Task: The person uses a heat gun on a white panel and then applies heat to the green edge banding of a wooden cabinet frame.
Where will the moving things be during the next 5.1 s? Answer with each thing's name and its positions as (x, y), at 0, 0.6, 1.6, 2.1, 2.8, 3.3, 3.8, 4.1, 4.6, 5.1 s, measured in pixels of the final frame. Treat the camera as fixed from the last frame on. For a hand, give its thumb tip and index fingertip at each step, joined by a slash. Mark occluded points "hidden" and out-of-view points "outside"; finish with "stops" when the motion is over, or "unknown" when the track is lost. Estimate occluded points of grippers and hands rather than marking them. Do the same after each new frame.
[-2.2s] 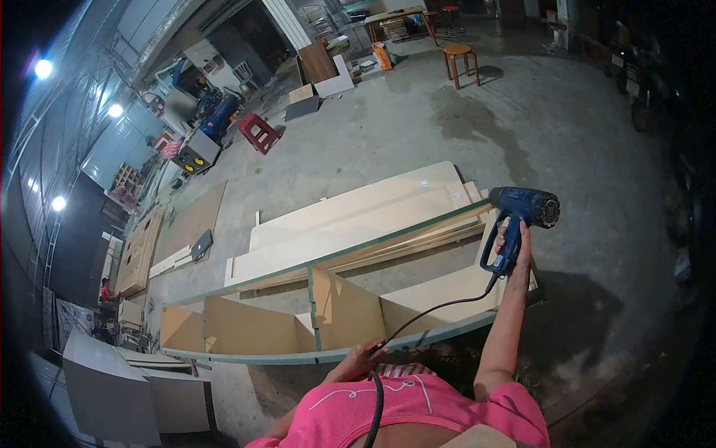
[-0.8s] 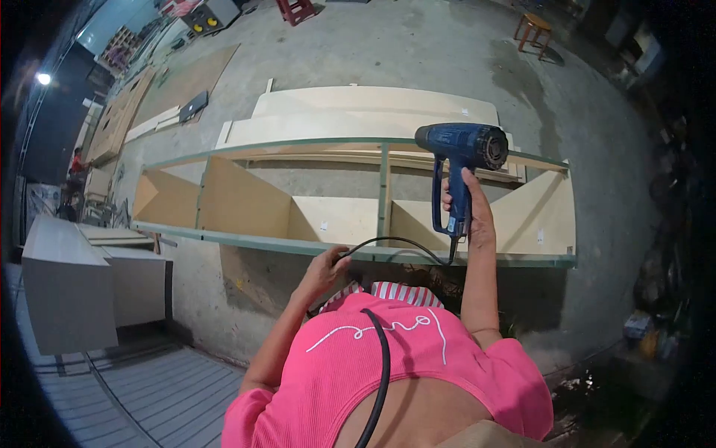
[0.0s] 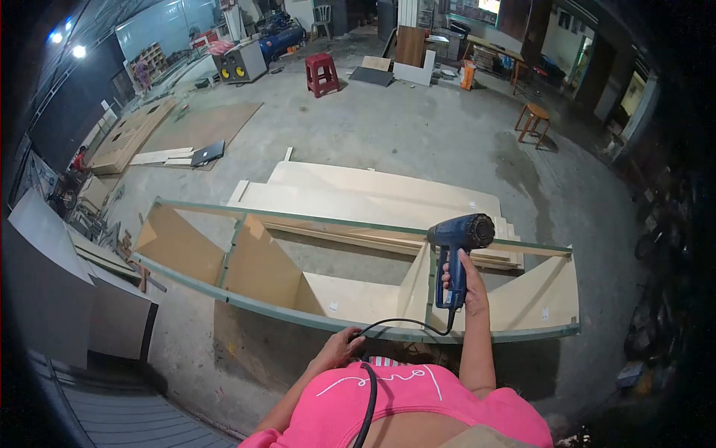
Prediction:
blue heat gun: (458, 245) (457, 249) (464, 247) (444, 253) (306, 222) stops
left hand: (362, 339)/(360, 332) (358, 341)/(355, 334) (374, 343)/(372, 338) (354, 348)/(351, 341) (257, 317)/(259, 311) (245, 308)/(249, 304) (241, 310)/(245, 307) (240, 310)/(244, 307) (239, 310)/(242, 307) (247, 310)/(250, 309)
right hand: (463, 250)/(452, 258) (463, 255)/(451, 264) (467, 255)/(457, 263) (449, 256)/(438, 260) (306, 227)/(305, 237) (300, 223)/(298, 233) (296, 223)/(295, 234) (299, 224)/(297, 233) (299, 226)/(297, 237) (299, 228)/(298, 239)

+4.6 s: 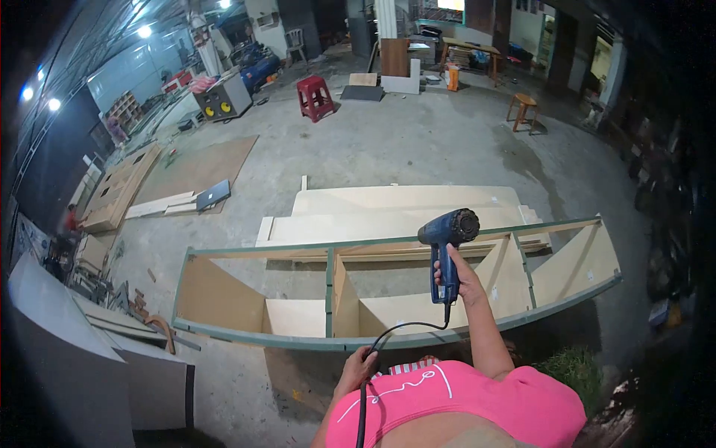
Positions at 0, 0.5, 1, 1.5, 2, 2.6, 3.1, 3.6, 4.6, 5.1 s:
blue heat gun: (446, 241) (448, 241) (449, 239) (433, 253) (360, 267) (329, 263) stops
left hand: (375, 353)/(371, 349) (383, 350)/(379, 348) (386, 358)/(383, 354) (381, 379)/(376, 376) (355, 394)/(351, 391) (306, 378)/(302, 373) (300, 381)/(298, 376) stops
right hand: (450, 244)/(440, 257) (450, 247)/(443, 258) (455, 240)/(445, 253) (433, 256)/(429, 262) (364, 269)/(362, 281) (331, 263)/(330, 273) (330, 257)/(329, 269) (329, 257)/(328, 269) (332, 259)/(331, 272) (333, 261)/(331, 275)

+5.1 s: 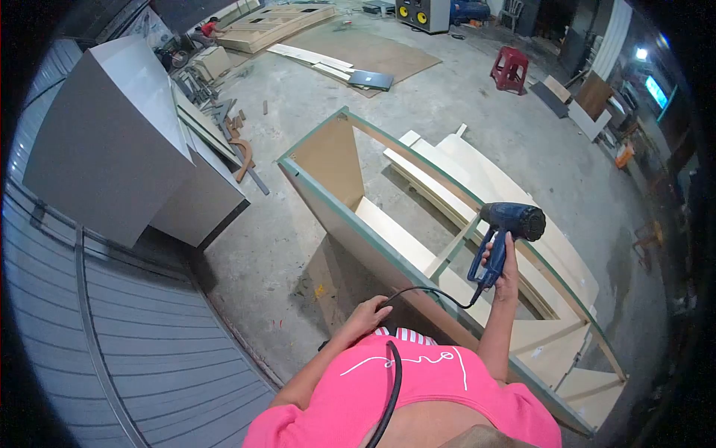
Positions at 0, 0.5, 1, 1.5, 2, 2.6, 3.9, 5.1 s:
blue heat gun: (505, 231) (506, 231) (507, 232) (509, 233) (510, 234) (505, 229) (459, 286) (449, 289)
left hand: (390, 308)/(388, 301) (391, 309)/(389, 302) (393, 308)/(391, 302) (395, 308)/(392, 299) (398, 308)/(394, 301) (400, 306)/(397, 299) (403, 314)/(404, 301) (393, 314)/(394, 301)
right hand: (511, 233)/(497, 241) (509, 233)/(497, 238) (511, 235)/(499, 240) (514, 237)/(502, 239) (517, 237)/(503, 240) (508, 233)/(498, 237) (464, 295)/(454, 306) (458, 299)/(440, 311)

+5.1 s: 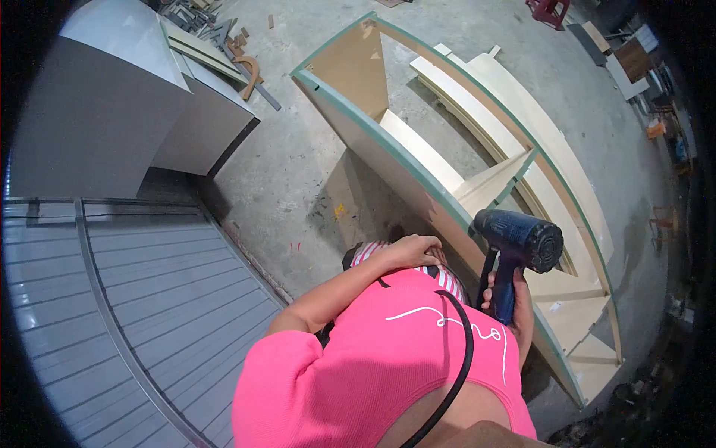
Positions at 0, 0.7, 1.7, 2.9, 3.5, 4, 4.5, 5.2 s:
blue heat gun: (511, 251) (512, 256) (355, 121) (351, 111) (349, 112) (355, 113) (436, 61) (458, 40)
left hand: (438, 264)/(438, 247) (422, 281)/(418, 266) (323, 183)/(326, 174) (318, 163)/(321, 157) (315, 163)/(319, 157) (323, 160)/(329, 154) (337, 147)/(339, 142) (345, 147)/(344, 143)
right hand: (520, 267)/(497, 274) (522, 266)/(500, 270) (357, 132)/(355, 142) (345, 119)/(351, 131) (345, 120)/(346, 134) (355, 121)/(355, 133) (436, 67)/(421, 83) (461, 44)/(451, 55)

